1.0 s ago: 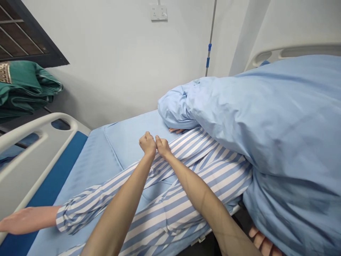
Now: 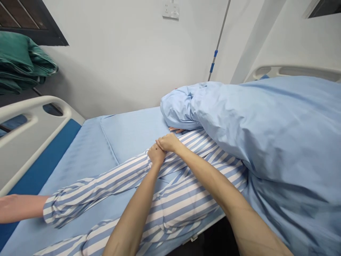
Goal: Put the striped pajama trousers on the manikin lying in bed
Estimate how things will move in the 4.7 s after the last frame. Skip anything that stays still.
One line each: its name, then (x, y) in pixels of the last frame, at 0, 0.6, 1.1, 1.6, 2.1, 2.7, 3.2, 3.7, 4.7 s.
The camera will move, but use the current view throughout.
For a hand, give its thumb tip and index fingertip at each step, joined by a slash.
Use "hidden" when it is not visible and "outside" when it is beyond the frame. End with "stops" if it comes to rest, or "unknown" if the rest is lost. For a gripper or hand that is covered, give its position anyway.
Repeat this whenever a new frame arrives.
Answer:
blue and white striped pajama trousers: (169, 183) (168, 185) (171, 182) (171, 184) (172, 182) (173, 183) (172, 184) (176, 182) (176, 184)
left hand: (160, 145)/(160, 147) (161, 141)/(163, 147) (168, 137)/(171, 141) (168, 137)/(172, 142) (173, 132)/(176, 136) (174, 134)/(174, 137) (175, 129)/(176, 134) (182, 130)/(183, 132) (57, 178)/(50, 193)

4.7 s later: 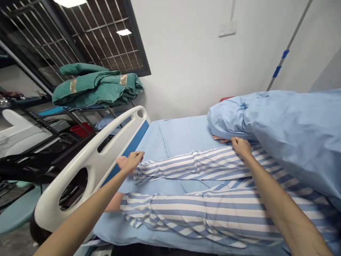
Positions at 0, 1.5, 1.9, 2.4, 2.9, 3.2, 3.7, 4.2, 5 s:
blue and white striped pajama trousers: (218, 188) (204, 186) (206, 185) (206, 187) (205, 186) (206, 187) (208, 188) (207, 188) (204, 189)
left hand: (143, 153)/(140, 160) (147, 158)/(149, 163) (153, 155)/(156, 159) (155, 157)/(157, 159) (155, 150)/(159, 155) (160, 153)/(163, 159) (160, 155)/(163, 160) (165, 149)/(168, 155) (169, 146)/(171, 152)
right hand: (231, 139)/(230, 143) (152, 154)/(153, 163) (153, 152)/(154, 161) (154, 154)/(156, 159) (160, 150)/(161, 159) (160, 150)/(160, 159) (163, 152)/(164, 159) (167, 147)/(167, 156) (173, 146)/(173, 155)

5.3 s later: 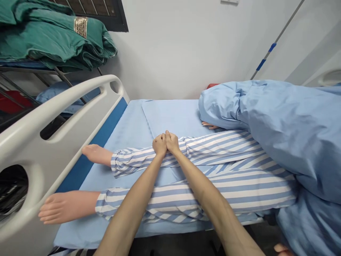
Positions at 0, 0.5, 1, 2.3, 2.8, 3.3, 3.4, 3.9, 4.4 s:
blue and white striped pajama trousers: (197, 175) (199, 175) (199, 176) (200, 174) (202, 173) (201, 172) (202, 172) (202, 171) (202, 169)
left hand: (164, 135)/(167, 141) (170, 134)/(172, 141) (174, 135)/(176, 140) (187, 135)/(188, 140) (189, 133)/(191, 138) unknown
right hand: (167, 130)/(163, 140) (174, 131)/(170, 140) (177, 131)/(175, 137) (192, 128)/(191, 138) (195, 126)/(196, 135) (192, 131)/(192, 136) (196, 129)/(194, 137) (202, 125)/(202, 134) (209, 127)/(207, 135)

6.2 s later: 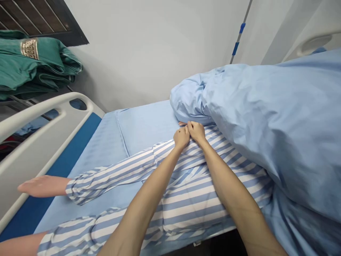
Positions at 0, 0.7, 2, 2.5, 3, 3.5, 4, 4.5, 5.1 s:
blue and white striped pajama trousers: (176, 181) (176, 184) (172, 181) (138, 203) (150, 198) (158, 193) (162, 191) (166, 189) (168, 186)
left hand: (187, 128)/(188, 132) (196, 129)/(196, 130) (94, 167)/(99, 170) unknown
right hand: (188, 122)/(187, 129) (194, 118)/(194, 123) (192, 128)/(194, 132) (69, 172)/(81, 177) (96, 162)/(100, 170) (99, 159)/(103, 167) (115, 150)/(115, 159) (126, 152)/(128, 160) (131, 148)/(134, 154)

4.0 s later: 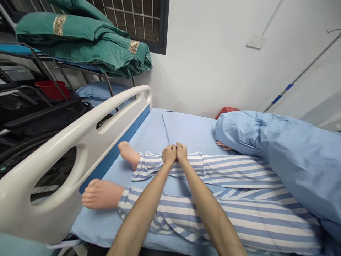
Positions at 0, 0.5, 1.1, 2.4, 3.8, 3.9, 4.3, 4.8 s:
blue and white striped pajama trousers: (213, 193) (213, 193) (212, 192) (214, 192) (217, 192) (216, 192) (224, 189) (225, 186)
left hand: (172, 145)/(175, 150) (176, 146)/(178, 152) (184, 149)/(185, 152) (205, 147)/(205, 153) (231, 146)/(231, 152) (231, 147)/(231, 153) (239, 145)/(240, 151) (238, 148)/(236, 150)
right hand: (176, 143)/(176, 149) (182, 147)/(182, 154) (187, 147)/(187, 152) (207, 145)/(206, 148) (234, 142)/(228, 145) (235, 145)/(229, 147) (247, 143)/(242, 149) (244, 144)/(243, 149)

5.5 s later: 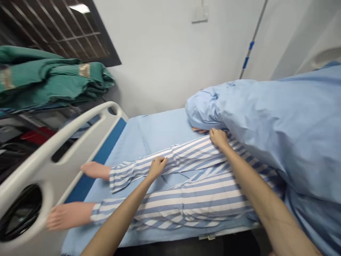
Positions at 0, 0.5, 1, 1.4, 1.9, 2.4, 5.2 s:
blue and white striped pajama trousers: (189, 179) (186, 178) (170, 190) (174, 188) (178, 186) (168, 196) (179, 189)
left hand: (166, 157)/(163, 166) (126, 187)/(127, 190) unknown
right hand: (211, 131)/(211, 134) (154, 184)/(155, 188) (112, 198)/(114, 204) (115, 194)/(119, 200) (118, 192)/(120, 200) (92, 198)/(95, 209) (117, 195)/(116, 205)

